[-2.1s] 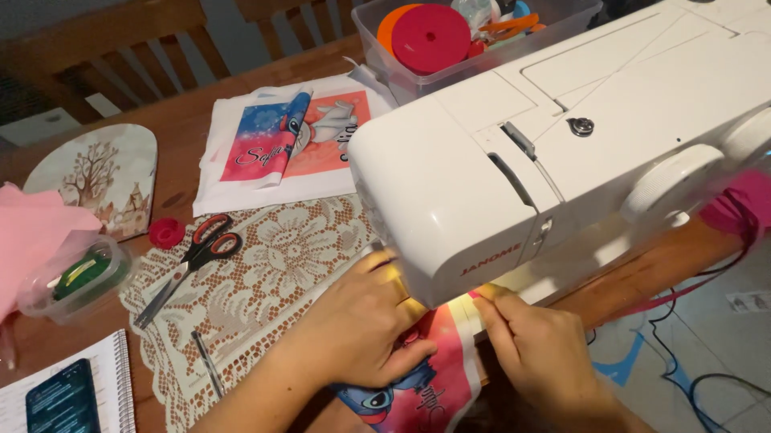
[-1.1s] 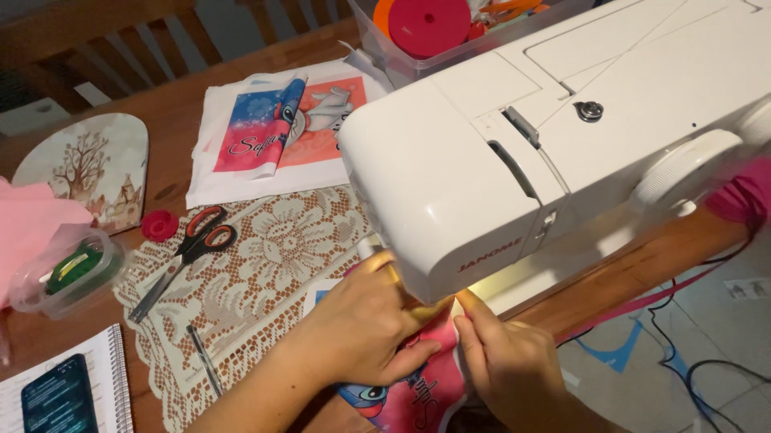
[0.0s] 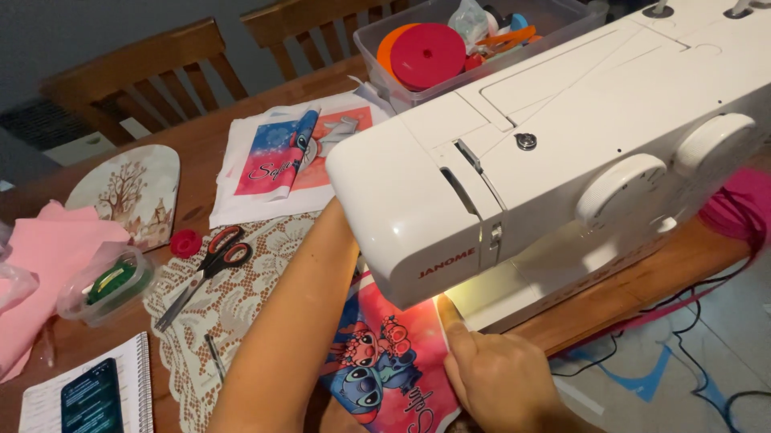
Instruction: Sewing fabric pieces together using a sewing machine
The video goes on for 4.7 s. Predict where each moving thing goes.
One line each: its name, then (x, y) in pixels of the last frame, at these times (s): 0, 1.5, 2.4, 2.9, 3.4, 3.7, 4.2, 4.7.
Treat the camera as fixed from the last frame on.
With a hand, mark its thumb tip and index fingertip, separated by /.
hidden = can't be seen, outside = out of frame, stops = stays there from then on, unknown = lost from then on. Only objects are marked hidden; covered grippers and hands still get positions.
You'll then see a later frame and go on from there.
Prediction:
pink and blue cartoon-print fabric panel: (395, 358) (391, 352) (399, 358) (402, 354) (400, 352) (394, 346) (388, 340) (379, 331)
long pink binding ribbon: (632, 322) (614, 315) (631, 302) (621, 308) (613, 311) (614, 312) (614, 314) (622, 310)
left hand: (359, 215)/(373, 205) (430, 369)/(424, 318) (437, 385)/(437, 314) (438, 392)/(437, 311) (439, 385)/(432, 308) (439, 378)/(429, 305) (440, 380)/(428, 315) (437, 376)/(432, 315)
right hand: (452, 350)/(445, 301) (456, 327)/(471, 333) (470, 348)/(456, 308) (467, 337)/(451, 306) (459, 327)/(449, 304) (457, 330)/(466, 343) (450, 329)/(468, 341) (465, 351)/(455, 309)

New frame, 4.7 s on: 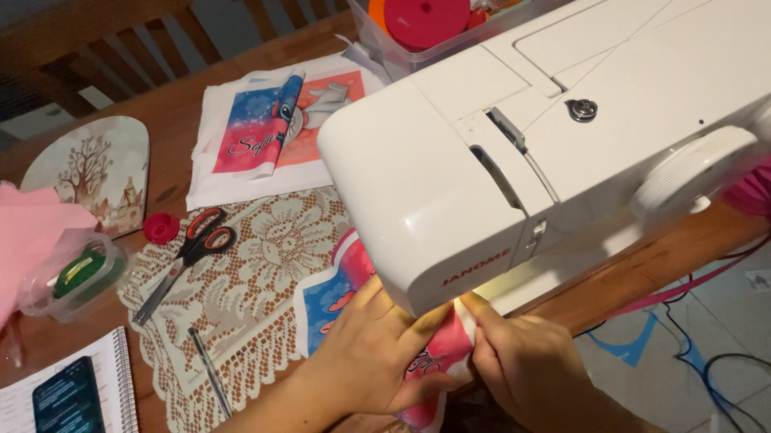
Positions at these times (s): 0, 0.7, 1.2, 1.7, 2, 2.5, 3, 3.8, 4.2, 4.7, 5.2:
pink and blue cartoon-print fabric panel: (388, 325) (390, 325) (386, 320) (379, 312) (376, 307) (374, 300) (373, 298) (369, 296) (366, 291) stops
left hand: (459, 379)/(450, 309) (460, 396)/(456, 307) (464, 394)/(445, 311) (462, 386)/(448, 311) (461, 383)/(445, 310) (463, 381)/(446, 310) (468, 403)/(458, 312) (469, 397)/(465, 320) (479, 407)/(465, 319) (476, 402)/(464, 311) (474, 414)/(462, 319)
right hand: (479, 341)/(468, 296) (482, 342)/(470, 299) (481, 333)/(464, 298) (469, 316)/(481, 334) (466, 316)/(481, 325) (477, 328)/(473, 291) (470, 348)/(474, 294) (483, 325)/(463, 293) (470, 319)/(470, 304) (482, 325)/(479, 293) (483, 340)/(474, 295)

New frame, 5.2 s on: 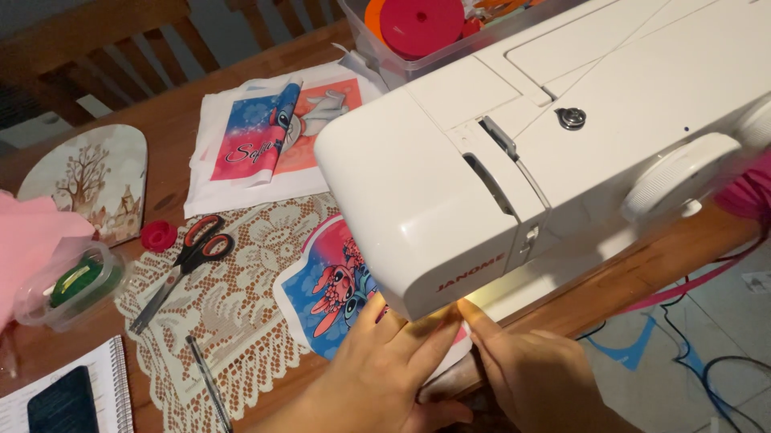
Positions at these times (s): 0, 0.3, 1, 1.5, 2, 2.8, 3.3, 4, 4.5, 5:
pink and blue cartoon-print fabric panel: (359, 295) (360, 292) (353, 294) (351, 289) (349, 283) (350, 282) (349, 281) (342, 278) (334, 278) (334, 276)
long pink binding ribbon: (657, 298) (657, 303) (646, 312) (640, 314) (640, 319) (644, 311) (644, 310) (639, 312) (626, 318) (623, 317)
left hand: (471, 419)/(458, 324) (441, 408)/(458, 324) (448, 398)/(452, 310) (456, 393)/(451, 312) (460, 398)/(448, 316) (455, 406)/(458, 310) (449, 407)/(451, 312) (452, 383)/(439, 314) (440, 374)/(425, 323) (441, 380)/(425, 324)
right hand: (481, 345)/(471, 300) (490, 343)/(470, 303) (478, 337)/(462, 302) (469, 324)/(466, 307) (480, 332)/(471, 305) (477, 352)/(473, 302) (475, 338)/(475, 329) (468, 316)/(486, 334) (470, 332)/(478, 340) (462, 343)/(462, 326)

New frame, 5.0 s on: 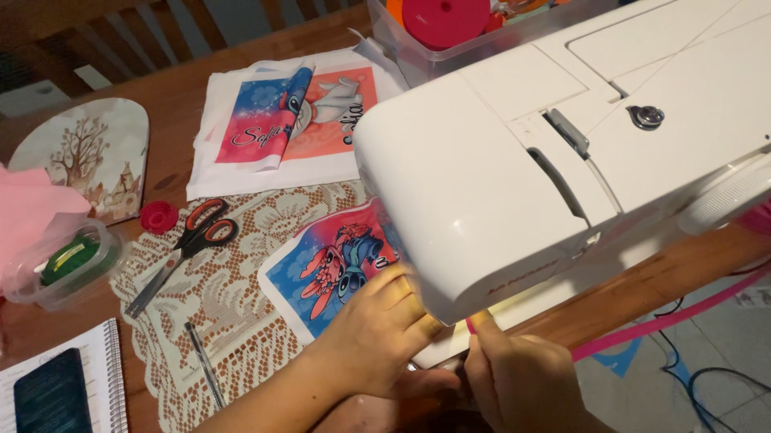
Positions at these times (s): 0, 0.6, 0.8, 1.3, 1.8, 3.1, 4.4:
pink and blue cartoon-print fabric panel: (347, 269) (348, 274) (348, 273) (348, 281) (346, 285) (357, 307) (351, 341)
long pink binding ribbon: (644, 327) (653, 326) (656, 331) (659, 330) (638, 335) (660, 334) (532, 305)
left hand: (462, 384)/(444, 325) (465, 388)/(449, 311) (469, 387)/(448, 312) (478, 388)/(446, 307) (466, 418)/(436, 329) (496, 376)/(463, 308) (343, 245)/(346, 233)
right hand: (475, 345)/(474, 328) (473, 347)/(483, 331) (475, 340)/(489, 352) (480, 324)/(497, 341) (468, 338)/(476, 338) (483, 319)/(496, 329) (505, 277)/(543, 302)

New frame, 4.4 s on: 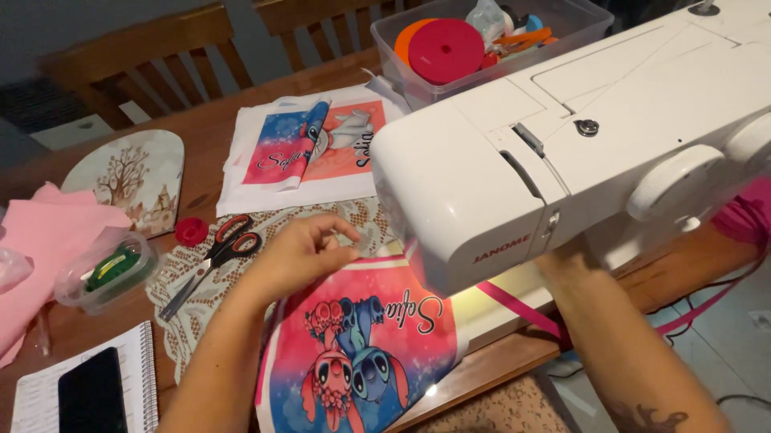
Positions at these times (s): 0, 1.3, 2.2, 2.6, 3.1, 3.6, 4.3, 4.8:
pink and blue cartoon-print fabric panel: (361, 343) (393, 366) (395, 357) (397, 355) (405, 359) (404, 350) stops
long pink binding ribbon: (530, 313) (634, 333) (651, 328) (655, 331) (648, 331) (645, 329) (635, 330) (644, 327)
left hand: (354, 255)/(357, 245) (456, 369)/(450, 315) (384, 169)/(417, 161) (427, 172)/(444, 153) (426, 310)/(418, 299) (469, 359)/(460, 315) (471, 364)/(455, 321) (473, 403)/(467, 319)
right hand: (504, 287)/(540, 311) (484, 326)/(478, 310) (476, 341)/(471, 301) (480, 346)/(473, 303) (480, 347)/(474, 309) (478, 336)/(487, 341) (490, 343)/(483, 321) (487, 356)/(484, 313)

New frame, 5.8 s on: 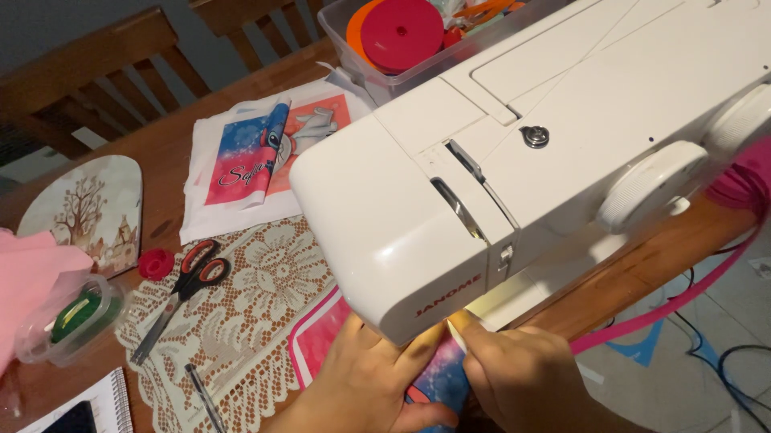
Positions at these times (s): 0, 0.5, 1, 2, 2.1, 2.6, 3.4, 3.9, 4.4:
pink and blue cartoon-print fabric panel: (385, 363) (382, 362) (379, 353) (382, 355) (382, 355) (378, 350) (377, 340) stops
right hand: (487, 349)/(462, 313) (476, 340)/(479, 359) (486, 338)/(491, 341) (483, 359)/(461, 315) (480, 357)/(461, 315) (474, 342)/(461, 317) (477, 345)/(472, 329) (479, 351)/(469, 317) (482, 349)/(462, 313)

